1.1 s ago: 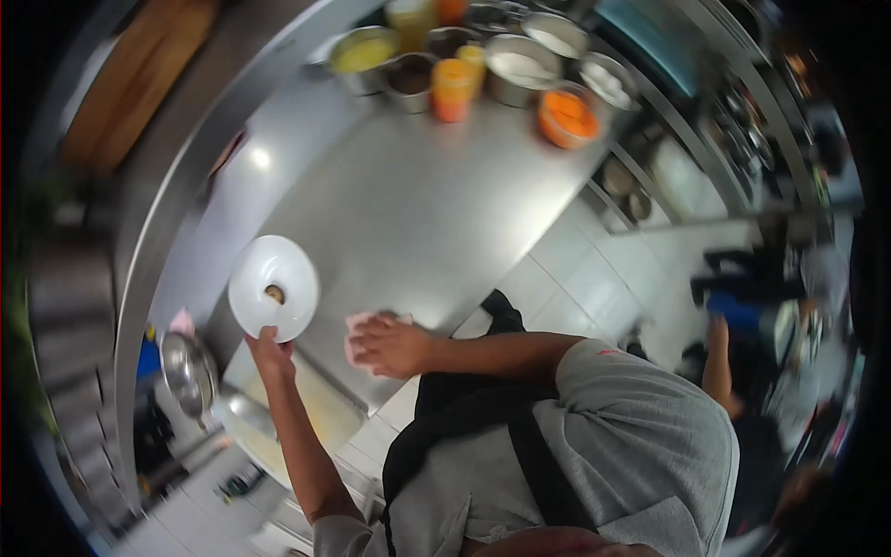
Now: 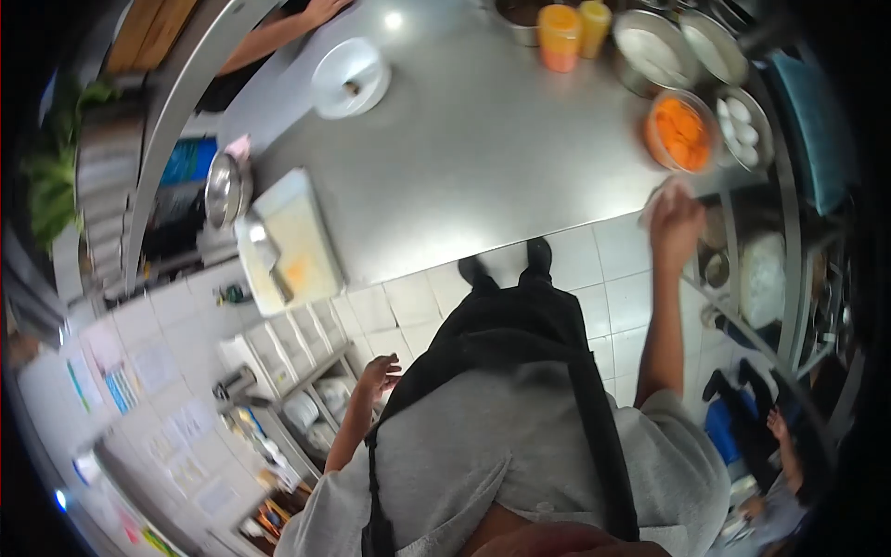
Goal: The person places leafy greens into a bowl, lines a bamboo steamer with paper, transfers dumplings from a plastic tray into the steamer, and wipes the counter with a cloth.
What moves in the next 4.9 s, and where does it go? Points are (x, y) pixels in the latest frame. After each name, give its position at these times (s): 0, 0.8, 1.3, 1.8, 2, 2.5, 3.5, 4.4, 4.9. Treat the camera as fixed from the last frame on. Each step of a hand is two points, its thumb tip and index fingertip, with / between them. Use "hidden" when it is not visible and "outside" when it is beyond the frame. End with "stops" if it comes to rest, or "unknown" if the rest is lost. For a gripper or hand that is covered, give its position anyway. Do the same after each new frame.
pink cloth: (667, 203) (345, 259) (532, 225) (632, 306) (477, 328) (332, 420) (332, 420) (539, 187) (606, 119)
left hand: (394, 355)/(398, 359) (454, 435)/(452, 434) (421, 415)/(420, 407) (392, 381)/(397, 373) (393, 359)/(411, 345) (326, 423)/(327, 410) (343, 466)/(346, 442) (414, 368)/(410, 358) (402, 338)/(402, 329)
right hand: (665, 196)/(677, 183) (340, 272)/(335, 257) (538, 241)/(524, 215) (624, 292)/(622, 293) (459, 325)/(463, 314) (370, 405)/(375, 395) (321, 388)/(326, 391) (535, 234)/(530, 195) (553, 148)/(549, 109)

